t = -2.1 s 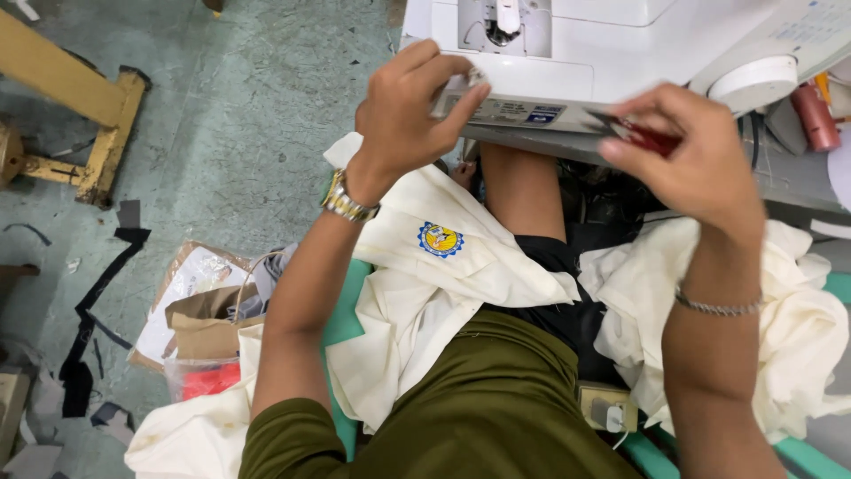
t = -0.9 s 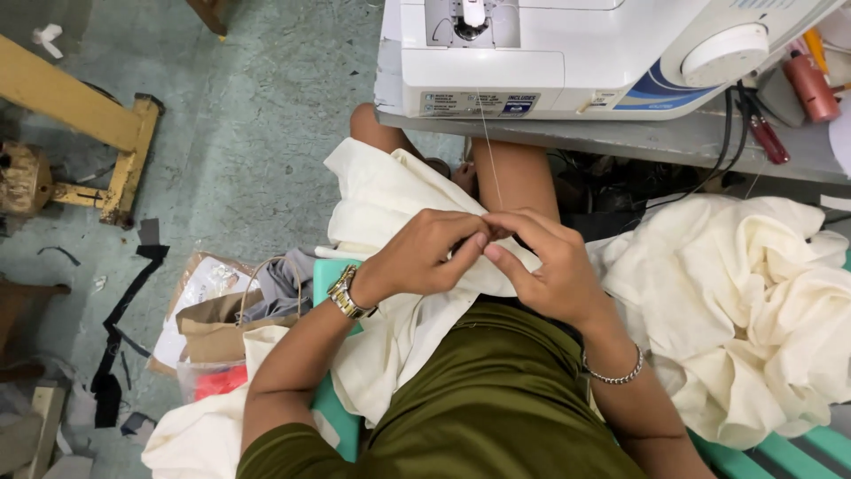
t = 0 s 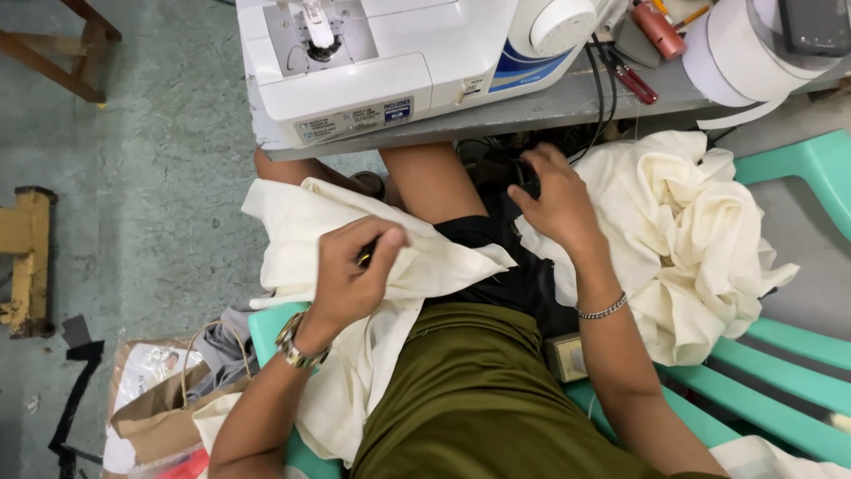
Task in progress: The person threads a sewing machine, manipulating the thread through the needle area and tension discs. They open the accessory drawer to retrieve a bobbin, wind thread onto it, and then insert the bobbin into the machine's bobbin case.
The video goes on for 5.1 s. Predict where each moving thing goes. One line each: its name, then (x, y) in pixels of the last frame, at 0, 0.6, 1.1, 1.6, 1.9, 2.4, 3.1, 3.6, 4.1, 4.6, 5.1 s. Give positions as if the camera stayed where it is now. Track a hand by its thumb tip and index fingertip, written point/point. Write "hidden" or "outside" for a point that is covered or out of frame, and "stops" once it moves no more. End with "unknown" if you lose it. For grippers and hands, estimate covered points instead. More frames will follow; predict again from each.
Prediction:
white plastic accessory tray: (348, 101) (348, 101) (348, 101) (348, 101) (348, 101) (346, 105) (348, 105) (347, 103) (341, 145) (368, 197) (393, 223)
left hand: (394, 225)/(407, 244) (392, 209)/(412, 220) (386, 206)/(395, 200) (377, 206)/(390, 208) (318, 166)/(296, 157) (319, 127)/(269, 83) (326, 150)/(274, 86) (345, 142)/(248, 59) (307, 156)/(266, 109) (347, 236)/(292, 150) (369, 288)/(334, 192)
right hand: (513, 190)/(537, 168) (403, 243)/(417, 246) (592, 88)/(588, 95) (484, 130)/(489, 108) (388, 118)/(418, 53) (382, 107)/(407, 58) (389, 131)/(397, 70) (378, 115)/(402, 52) (408, 146)/(401, 124) (435, 173)/(436, 201) (449, 202)/(475, 217)

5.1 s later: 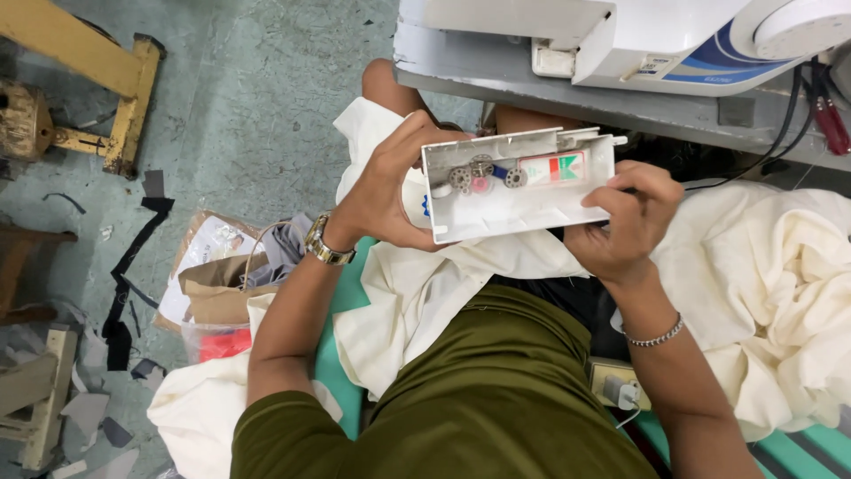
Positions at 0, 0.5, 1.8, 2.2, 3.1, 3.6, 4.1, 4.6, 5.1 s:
white plastic accessory tray: (519, 185) (512, 185) (518, 199) (525, 206) (517, 192) (507, 191) (511, 198) (517, 269) (516, 234)
perforated metal bobbin: (460, 177) (460, 177) (467, 219) (486, 216) hidden hidden hidden hidden hidden
left hand: (468, 243)/(471, 130) (453, 258)/(469, 130) (476, 254)/(487, 155) (482, 261)/(492, 158) (470, 247)/(479, 148) (468, 244)/(477, 145) (459, 249)/(480, 152) (442, 298)/(508, 208) (440, 273)/(489, 173)
right hand: (574, 181)/(596, 207) (574, 183)/(594, 203) (466, 228)/(475, 215) (474, 219)/(486, 213) outside/(654, 17) (487, 177)/(496, 174) (540, 158)/(544, 143) (489, 201)/(471, 185) (519, 152)/(510, 135)

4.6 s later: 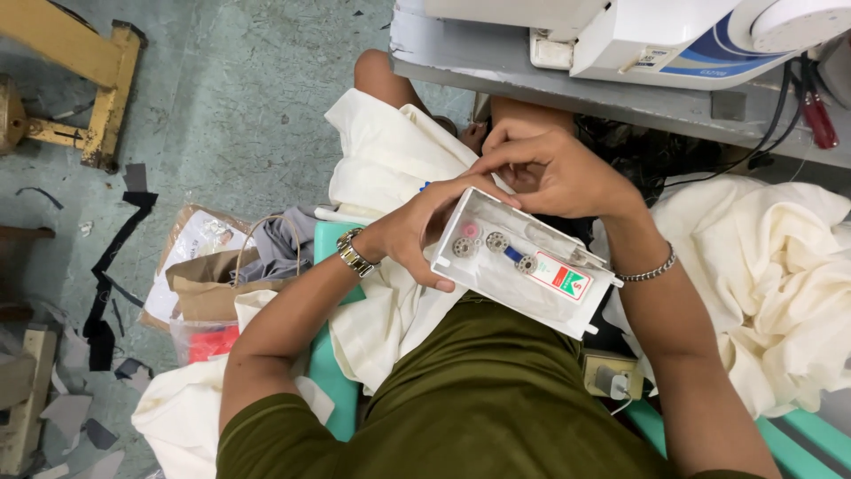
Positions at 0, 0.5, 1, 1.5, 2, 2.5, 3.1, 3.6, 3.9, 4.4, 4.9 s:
white plastic accessory tray: (523, 262) (521, 226) (461, 72) (455, 66) (474, 103) (502, 64) (501, 33) (488, 25) (492, 38) stops
metal bobbin with white thread: hidden (526, 136) (578, 109) (549, 119) (625, 163) (629, 93) (642, 63) (629, 61) (624, 110) (570, 204) (558, 201)
left hand: (448, 292)/(514, 201) (444, 267)/(493, 165) (420, 128)/(400, 28) (414, 116)/(385, 11) (438, 150)/(399, 88) (459, 111)/(430, 44) (451, 75)/outside (447, 61)/outside (479, 99)/outside (568, 222)/(580, 188) (551, 212)/(559, 193)
right hand: (492, 193)/(475, 177) (522, 144)/(512, 126) (575, 116)/(562, 104) (545, 127)/(538, 112) (621, 169)/(609, 157) (637, 95)/(609, 104) (659, 58)/(629, 71) (635, 58)/(620, 70) (620, 114)/(620, 108) (561, 203)/(574, 194) (549, 205)/(557, 206)

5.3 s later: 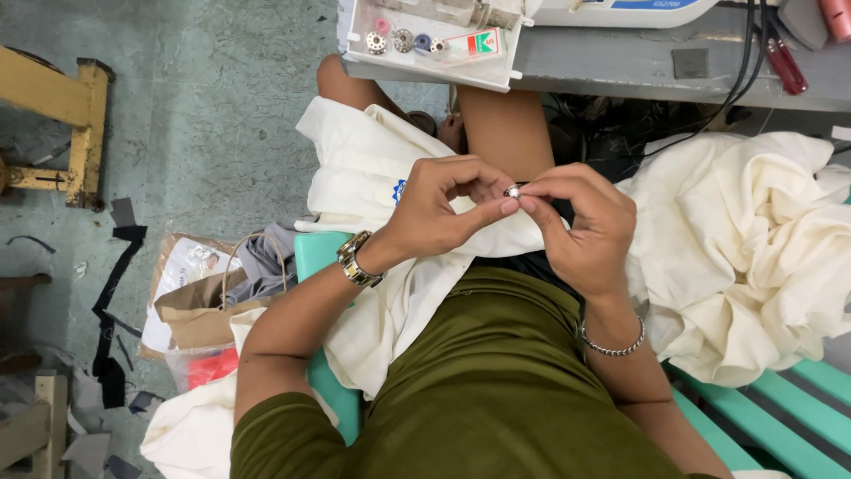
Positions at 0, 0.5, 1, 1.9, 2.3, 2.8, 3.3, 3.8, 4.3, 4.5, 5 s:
metal bobbin with white thread: (512, 192) (507, 191) (486, 203) (452, 140) (473, 152) (479, 177) (491, 172) (487, 177) (480, 235) (477, 237) (490, 209)
white thread strand: hidden (516, 205) (503, 199) (481, 187) (519, 177) (516, 186) (530, 184) (528, 191) (530, 224) (530, 225) (556, 209)
left hand: (517, 204)/(514, 192) (507, 201)/(510, 187) (483, 212)/(494, 201) (448, 142)/(457, 121) (485, 162)/(487, 132) (496, 191)/(495, 173) (491, 187)/(508, 172) (484, 183)/(504, 169) (481, 241)/(495, 230) (475, 244)/(487, 243) (482, 210)/(503, 216)
right hand: (521, 189)/(525, 189) (540, 194)/(529, 206) (525, 217)/(510, 230) (501, 232)/(494, 250) (585, 201)/(573, 211) (537, 186)/(557, 214) (560, 190)/(595, 234) (561, 195)/(596, 239) (574, 198)/(610, 242) (579, 199)/(612, 242) (604, 196)/(634, 242)

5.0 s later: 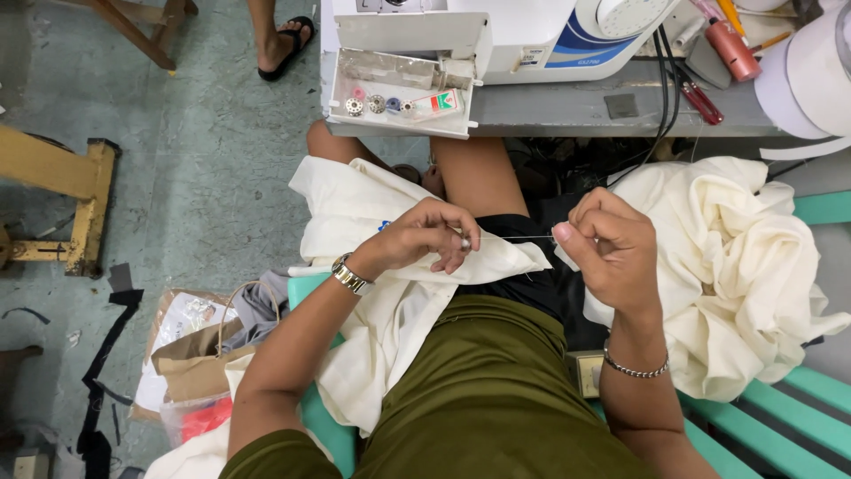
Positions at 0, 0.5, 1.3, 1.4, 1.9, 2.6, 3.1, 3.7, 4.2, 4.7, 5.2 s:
white thread strand: (520, 238) (521, 242) (526, 253) (524, 253) (538, 255) (553, 275) (555, 256) (558, 234) (529, 242) (503, 250) (507, 266)
left hand: (457, 245)/(476, 249) (481, 229)/(482, 244) (478, 215)/(477, 230) (478, 216)/(475, 233) (482, 223)/(460, 237) (491, 239)/(465, 252) (493, 240)/(471, 257) (481, 238)/(490, 238) (487, 239)/(495, 233) (484, 219)/(480, 244) (492, 223)/(489, 248)
right hand: (558, 223)/(590, 261) (552, 231)/(587, 267) (567, 248)/(596, 288) (569, 250)/(598, 289) (593, 259)/(626, 286) (622, 277)/(653, 304) (657, 286)/(682, 311) (817, 229)/(772, 252) (481, 271)/(482, 238) (521, 250)/(522, 273) (516, 271)/(524, 291)

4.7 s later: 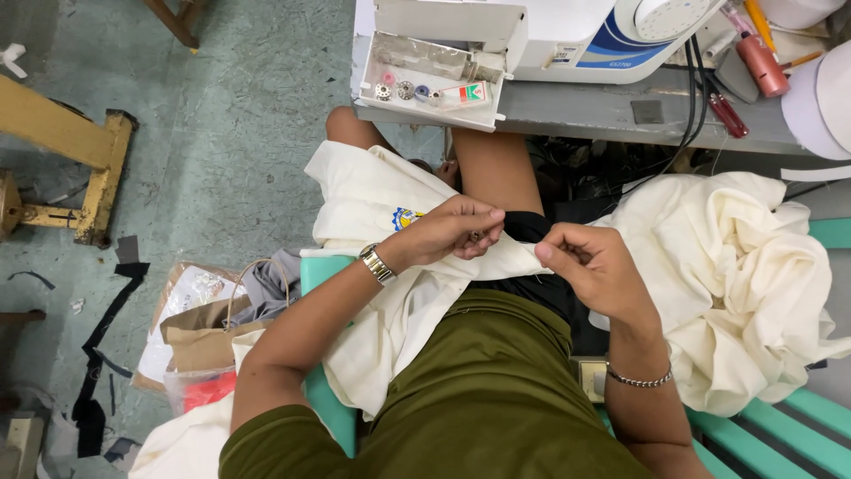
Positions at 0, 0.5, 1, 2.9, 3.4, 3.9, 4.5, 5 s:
metal bobbin with white thread: hidden (482, 249) (469, 260) (484, 225) (486, 237) hidden hidden (479, 257)
white thread strand: (520, 243) (523, 259) (540, 270) hidden (559, 226) (533, 230) (504, 235) (518, 251)
left hand: (503, 212)/(496, 237) (510, 217)/(505, 242) (516, 231)/(510, 255) (501, 215)/(508, 207) (504, 228)/(511, 233) (501, 226)/(518, 229) (501, 227)/(499, 238) (517, 227)/(512, 254)
right hand: (539, 244)/(537, 267) (535, 262)/(541, 284) (576, 292)/(568, 291) unknown

